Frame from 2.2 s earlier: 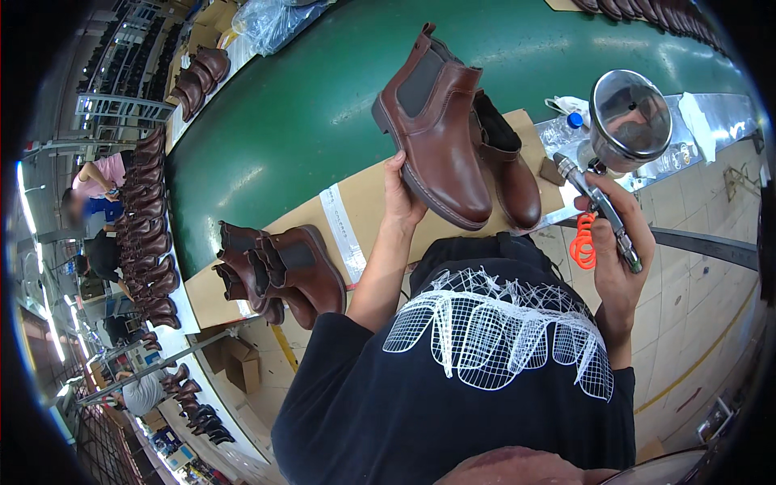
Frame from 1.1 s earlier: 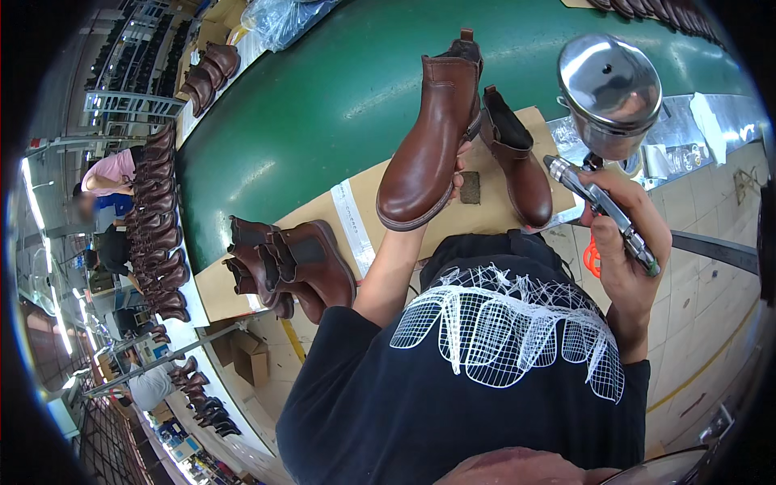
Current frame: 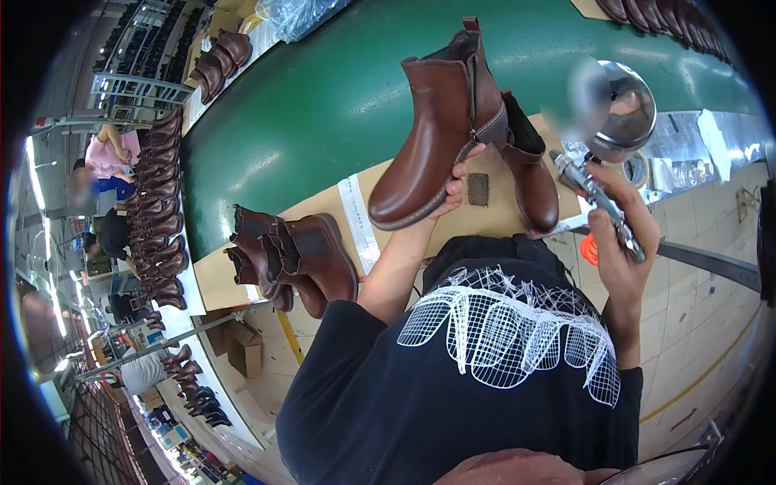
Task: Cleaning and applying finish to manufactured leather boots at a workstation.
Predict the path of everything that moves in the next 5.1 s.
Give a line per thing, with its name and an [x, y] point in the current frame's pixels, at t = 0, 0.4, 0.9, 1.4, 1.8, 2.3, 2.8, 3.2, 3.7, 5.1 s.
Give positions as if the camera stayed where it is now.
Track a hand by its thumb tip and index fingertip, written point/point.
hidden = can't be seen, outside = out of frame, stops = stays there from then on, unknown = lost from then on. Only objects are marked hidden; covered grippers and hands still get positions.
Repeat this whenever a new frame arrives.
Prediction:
brown leather ankle boot: [439, 133] [455, 153] [415, 160] [420, 157] [419, 143] [410, 143] [441, 146] [448, 140] [448, 147] [464, 162]
metal spray gun with cup: [592, 176] [623, 172] [639, 170] [653, 178] [655, 176] [640, 180] [634, 174] stops
small brown sponge pad: [573, 184] [573, 184] [573, 184] [573, 184] [573, 184] [573, 184] [573, 184] [573, 184] [572, 185] [500, 182]
left hand: [425, 146]/[481, 147] [412, 159]/[445, 152] [384, 168]/[417, 154] [409, 163]/[424, 151] [414, 151]/[448, 146] [401, 155]/[432, 144] [419, 152]/[459, 146] [430, 148]/[469, 143] [431, 155]/[475, 156] [465, 178]/[492, 190]
right hand: [588, 217]/[592, 183] [618, 191]/[619, 177] [629, 186]/[632, 180] [628, 179]/[635, 179] [626, 174]/[631, 177] [623, 195]/[642, 196] [616, 209]/[636, 207] [623, 217]/[637, 222] [574, 191]/[581, 174] [514, 197]/[510, 174]

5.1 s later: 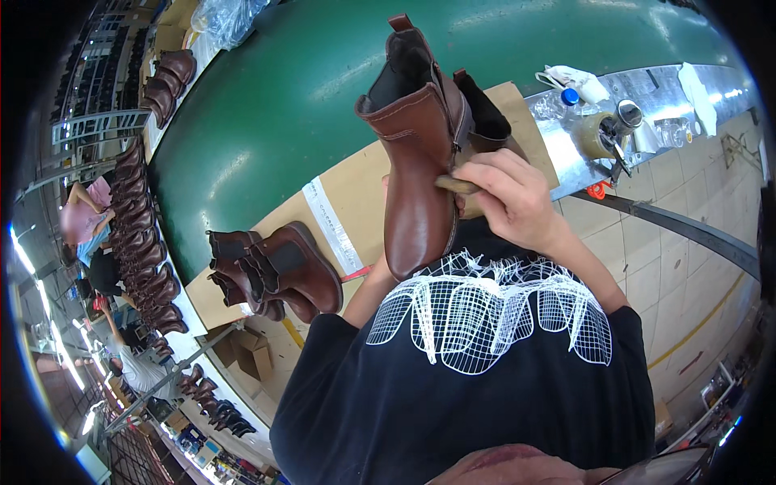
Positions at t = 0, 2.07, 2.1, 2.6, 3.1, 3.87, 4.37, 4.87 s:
brown leather ankle boot: [418, 152] [370, 141] [372, 140] [375, 138] [397, 139] [385, 137] [369, 138] hidden
small brown sponge pad: [456, 184] [563, 151] [562, 150] [549, 144] stops
left hand: [422, 172]/[455, 176] [370, 166]/[401, 140] [372, 166]/[403, 140] [379, 166]/[409, 142] [392, 161]/[437, 151] [372, 169]/[396, 147] [364, 165]/[392, 141] unknown
right hand: [477, 191]/[468, 170] [567, 150]/[575, 135] [563, 151]/[572, 137] [548, 150]/[558, 138] [547, 175]/[541, 148] [490, 179]/[490, 161] [590, 175]/[600, 170] [589, 155]/[601, 159]

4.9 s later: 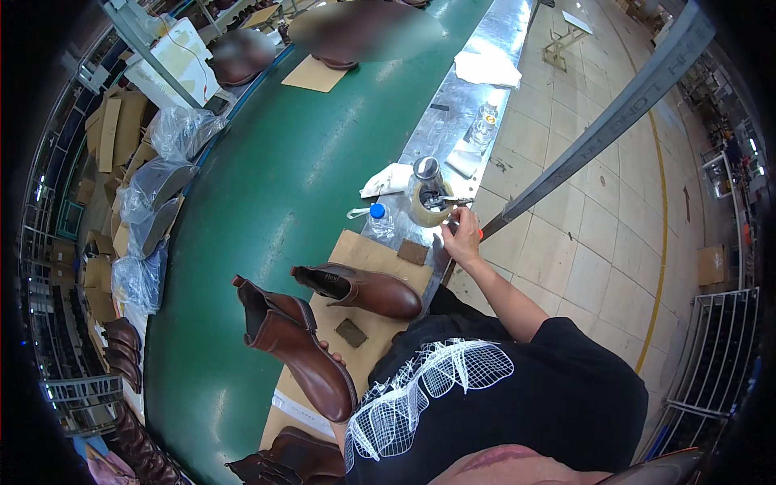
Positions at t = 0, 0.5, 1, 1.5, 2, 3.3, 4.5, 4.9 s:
brown leather ankle boot: hidden hidden hidden [286, 340] [284, 352] stops
metal spray gun with cup: [433, 193] [434, 195] [455, 175] [481, 207] [343, 360] [325, 373] [309, 390] [324, 376]
right hand: [445, 224]/[455, 217] [454, 217]/[467, 208] [466, 206]/[474, 202] [488, 232]/[476, 211] [400, 348]/[385, 307] [384, 356]/[367, 326] [369, 371]/[352, 344] [381, 358]/[362, 340]

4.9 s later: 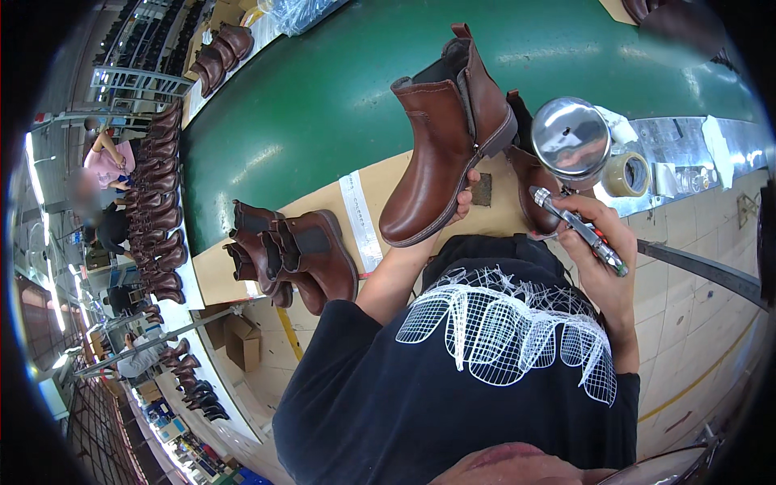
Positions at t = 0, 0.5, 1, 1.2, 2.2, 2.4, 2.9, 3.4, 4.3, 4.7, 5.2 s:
brown leather ankle boot: [446, 143] [448, 130] [464, 139] [469, 145] [461, 151] stops
brown leather ankle boot: [529, 172] [529, 172] [529, 172] [529, 172] [529, 172] [529, 172] [519, 160] [511, 140] [504, 126] [509, 127] [498, 110]
metal spray gun with cup: [567, 200] [609, 193] [607, 190] [603, 191] [630, 196] [628, 197] [625, 203] [628, 209] [618, 184] [631, 188] [636, 189]
left hand: [428, 153]/[464, 152] [417, 162]/[434, 145] [428, 174]/[445, 153] [425, 172]/[448, 156] [361, 176]/[357, 165] [445, 161]/[449, 148] [539, 199]/[519, 188] [518, 161]/[525, 168] [491, 156]/[515, 153] [494, 158]/[516, 152] [503, 159]/[492, 133]
right hand: [559, 238]/[563, 206] [602, 229]/[601, 198] [604, 223]/[602, 191] [600, 223]/[598, 190] [625, 218]/[623, 199] [620, 218]/[619, 199] [619, 225]/[617, 207] [623, 230]/[622, 211] [607, 211]/[611, 182] [619, 212]/[621, 185] [626, 212]/[628, 189]

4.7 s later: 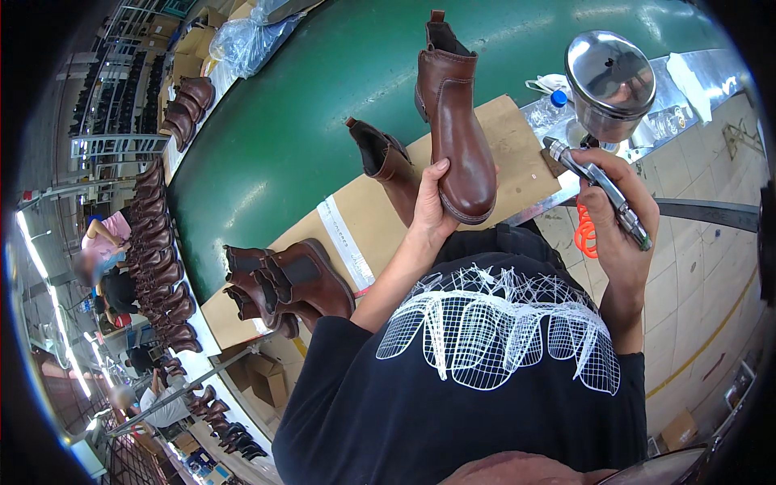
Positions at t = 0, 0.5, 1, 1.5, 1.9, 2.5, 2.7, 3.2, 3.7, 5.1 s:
brown leather ankle boot: [456, 124] [441, 109] [427, 101] [453, 125] [450, 125] [442, 124] [445, 125] [458, 136] [438, 132] [444, 144]
metal spray gun with cup: [589, 158] [597, 156] [578, 176] [598, 156] [589, 165] [587, 175] [590, 155] [582, 124] [593, 145] [572, 196]
left hand: [446, 160]/[472, 146] [455, 158]/[445, 133] [472, 152]/[407, 121] [419, 143]/[466, 133] [405, 145]/[466, 131] [396, 144]/[458, 129] [400, 147]/[460, 131] [406, 163]/[463, 155] [378, 162]/[439, 136] [385, 159]/[456, 141]
right hand: [580, 189]/[578, 157] [590, 186]/[588, 158] [569, 217]/[572, 182] [596, 195]/[592, 157] [583, 203]/[583, 170] [581, 210]/[582, 181] [584, 180]/[581, 158] [583, 156]/[582, 135] [600, 185]/[595, 153] [562, 240]/[568, 202]

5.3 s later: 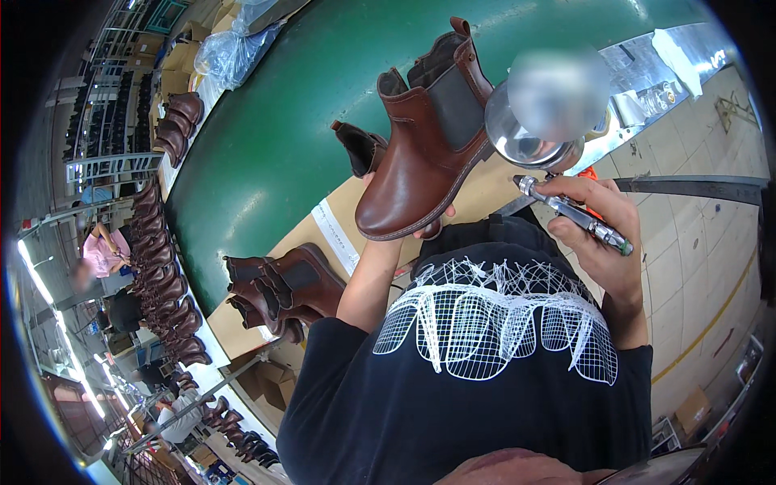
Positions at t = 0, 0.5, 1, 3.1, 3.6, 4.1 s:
brown leather ankle boot: [365, 153] [365, 153] [365, 153] [389, 183] [402, 162] [317, 165]
brown leather ankle boot: [426, 143] [426, 149] [430, 153] [477, 156] stops
metal spray gun with cup: [552, 184] [574, 170] [581, 154] [631, 132] stops
left hand: [365, 160]/[438, 140] [361, 160]/[426, 144] [374, 161]/[430, 148] [380, 201]/[382, 195] [397, 188]/[392, 172] [315, 201]/[341, 144]
right hand: [545, 229]/[550, 193] [566, 205]/[571, 174] [571, 194]/[574, 160] [622, 146]/[624, 128] stops

